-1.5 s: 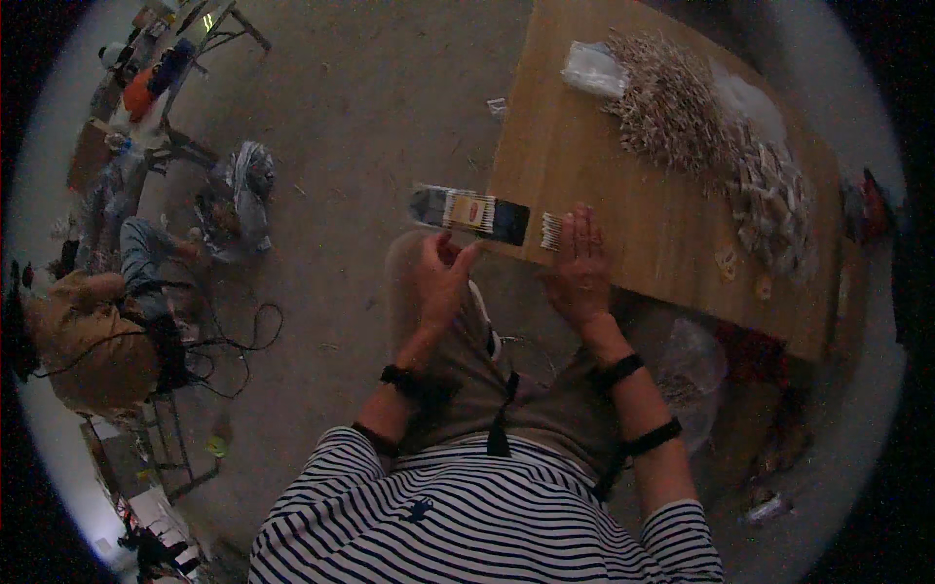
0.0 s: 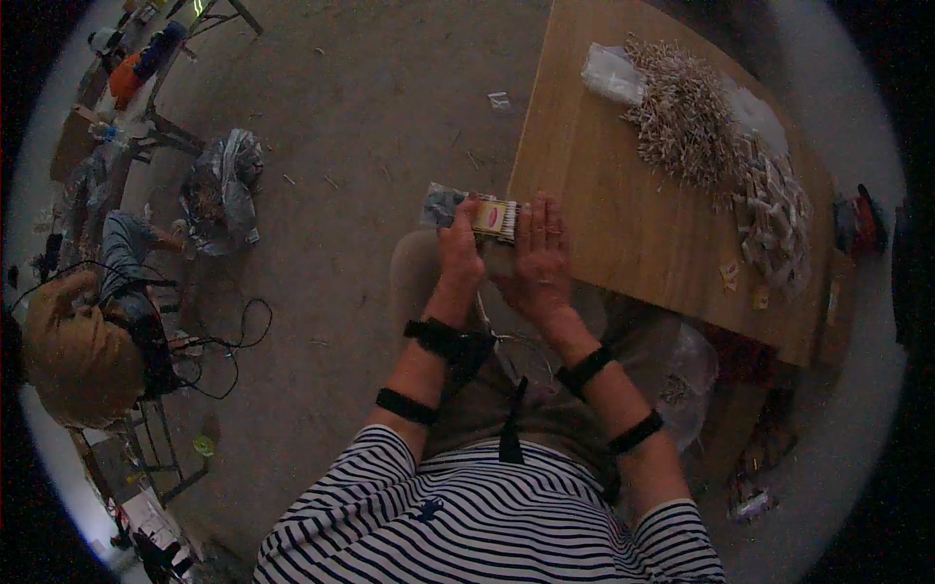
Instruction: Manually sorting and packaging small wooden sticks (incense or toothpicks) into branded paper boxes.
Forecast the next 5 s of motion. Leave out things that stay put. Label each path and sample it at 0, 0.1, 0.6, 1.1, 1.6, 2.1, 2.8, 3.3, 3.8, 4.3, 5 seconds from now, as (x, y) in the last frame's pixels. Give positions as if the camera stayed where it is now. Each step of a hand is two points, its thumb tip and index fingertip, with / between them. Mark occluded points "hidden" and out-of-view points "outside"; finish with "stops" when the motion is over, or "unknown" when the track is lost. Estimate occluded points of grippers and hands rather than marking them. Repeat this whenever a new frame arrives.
left hand: (470, 201)/(478, 199) (472, 200)/(480, 198) (469, 199)/(475, 197) (470, 197)/(476, 196) (470, 196)/(477, 194) (470, 199)/(475, 195) (452, 188)/(450, 190) (455, 193)/(457, 195) stops

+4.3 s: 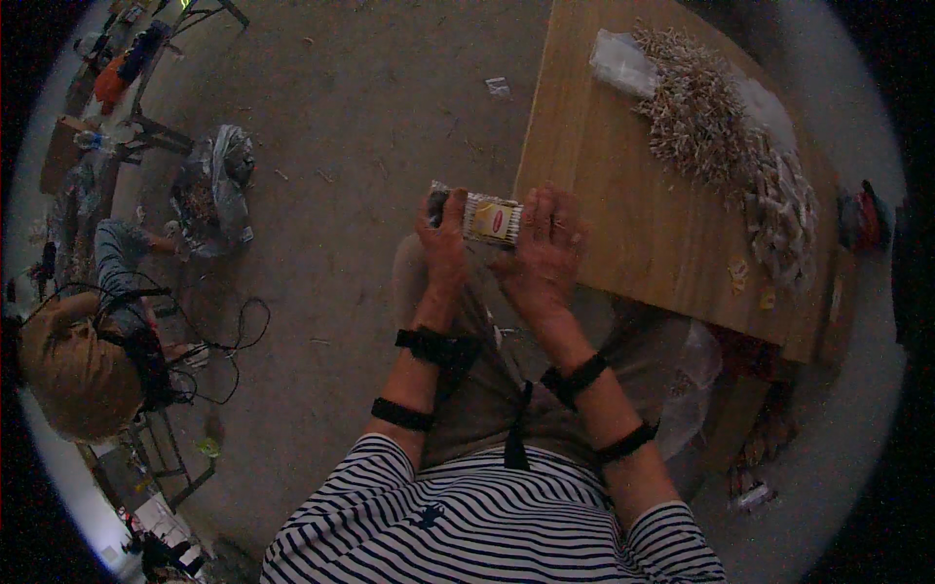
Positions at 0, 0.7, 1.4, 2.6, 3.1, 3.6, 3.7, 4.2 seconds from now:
left hand: (459, 194)/(460, 194) (457, 193)/(461, 197) (455, 193)/(460, 196) (458, 193)/(458, 199) (455, 197)/(459, 197) (453, 202)/(460, 204) (453, 201)/(459, 204) (452, 213)/(439, 202)
right hand: (492, 259)/(536, 192) (492, 260)/(529, 202) (496, 262)/(535, 198) (493, 261)/(538, 201) (486, 252)/(532, 197) (488, 265)/(537, 208) (485, 267)/(534, 209) (512, 255)/(544, 210)

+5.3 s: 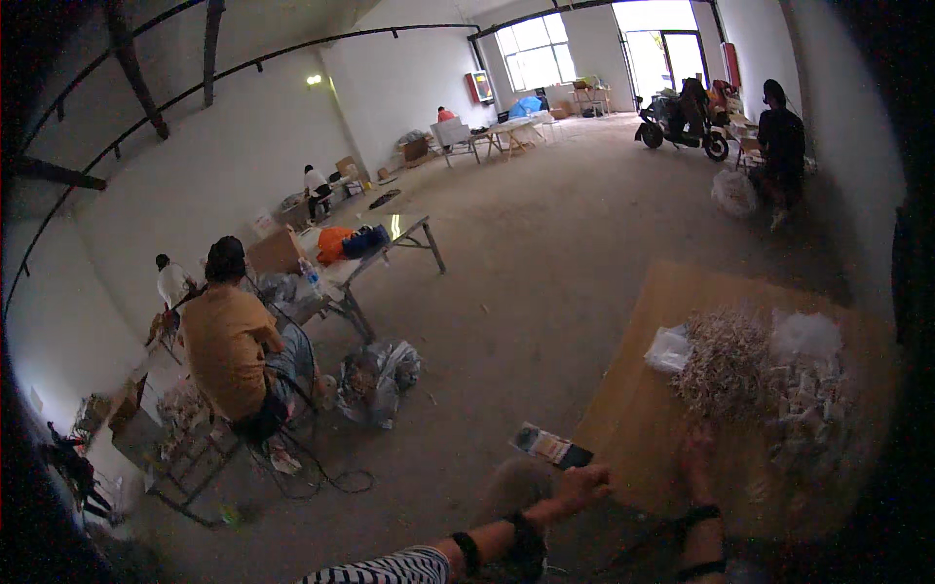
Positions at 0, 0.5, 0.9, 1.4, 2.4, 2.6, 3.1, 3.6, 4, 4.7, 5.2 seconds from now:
left hand: (608, 489)/(604, 480) (602, 489)/(598, 481) (594, 489)/(588, 482) (596, 488)/(588, 481) (631, 523)/(652, 477) (623, 526)/(650, 475) (625, 523)/(653, 470) (639, 518)/(657, 472) (640, 521)/(659, 472) (636, 520)/(654, 461) (639, 516)/(653, 459)
right hand: (678, 450)/(688, 422) (685, 492)/(702, 463) (661, 476)/(675, 448) (665, 474)/(672, 457) (688, 458)/(691, 452) (674, 472)/(675, 465) (661, 445)/(668, 441) (676, 453)/(678, 446) (694, 457)/(697, 453) (675, 462)/(674, 459) (669, 470)/(671, 463)

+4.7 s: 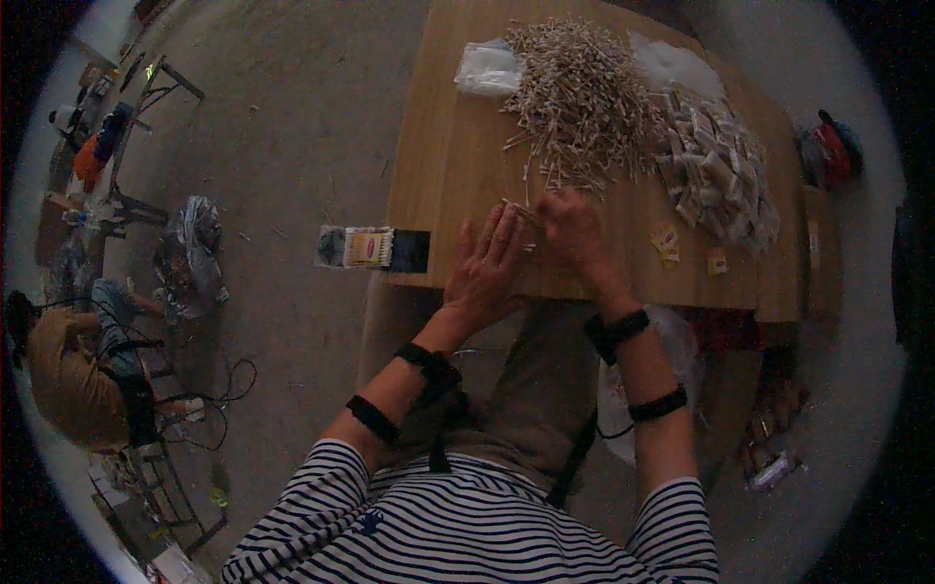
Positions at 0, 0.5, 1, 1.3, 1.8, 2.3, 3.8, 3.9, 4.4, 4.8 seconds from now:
row of wooden cotton swabs: (526, 245) (527, 242) (526, 242) (526, 241) (525, 244) hidden (508, 234) stops
left hand: (526, 297)/(521, 221) (527, 292)/(518, 219) (527, 290)/(519, 224) (524, 288)/(519, 225) (532, 287)/(523, 223) (527, 283)/(521, 229) (501, 319)/(492, 251) (501, 319)/(493, 251) (508, 305)/(503, 233) (508, 301)/(504, 230)
right hand: (547, 216)/(544, 212) (543, 226)/(542, 216) (528, 202)/(533, 197) (543, 216)/(545, 210) (533, 221)/(532, 213) (510, 190)/(519, 173) (547, 233)/(558, 230) (542, 234)/(556, 232) stops

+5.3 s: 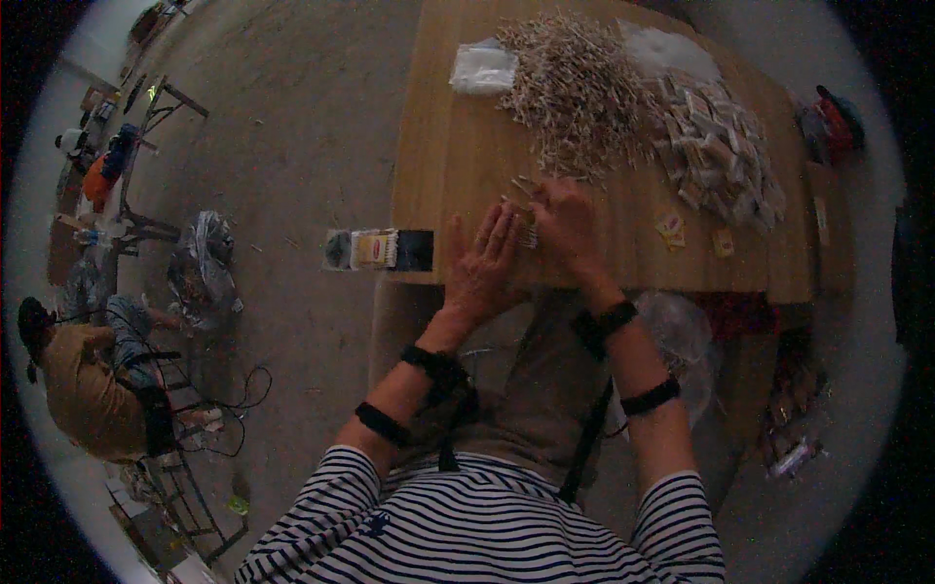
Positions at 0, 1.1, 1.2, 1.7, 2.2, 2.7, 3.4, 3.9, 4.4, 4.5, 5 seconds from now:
right hand: (539, 201)/(542, 191) (579, 183)/(580, 175) (583, 184)/(584, 177) (551, 204)/(550, 198) (557, 201)/(560, 191) (567, 181)/(569, 176) (577, 188)/(584, 171) (585, 190)/(587, 171) (564, 204)/(568, 195) (555, 203)/(558, 198) (535, 174)/(546, 173)

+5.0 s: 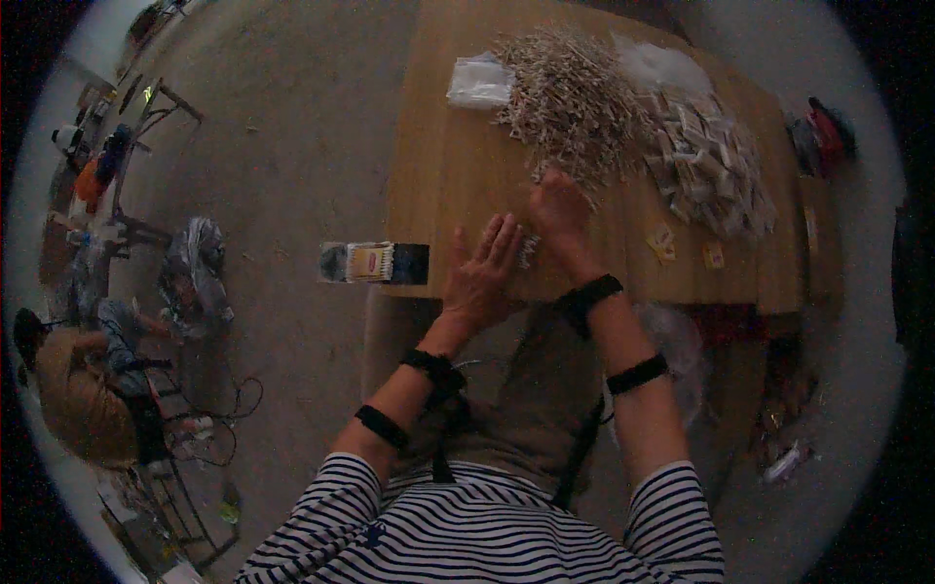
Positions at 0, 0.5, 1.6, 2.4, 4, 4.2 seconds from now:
row of wooden cotton swabs: (526, 251) (529, 251) (527, 260) (519, 260) (498, 250) (490, 250)
left hand: (524, 300)/(517, 230) (533, 302)/(525, 228) (520, 287)/(521, 231) (515, 298)/(512, 232) (492, 276)/(493, 238) (472, 272)/(466, 229)
right hand: (535, 188)/(546, 187) (551, 218)/(552, 215) (625, 179)/(651, 169) (606, 173)/(614, 164) (504, 277)/(510, 228) (506, 282)/(515, 224)

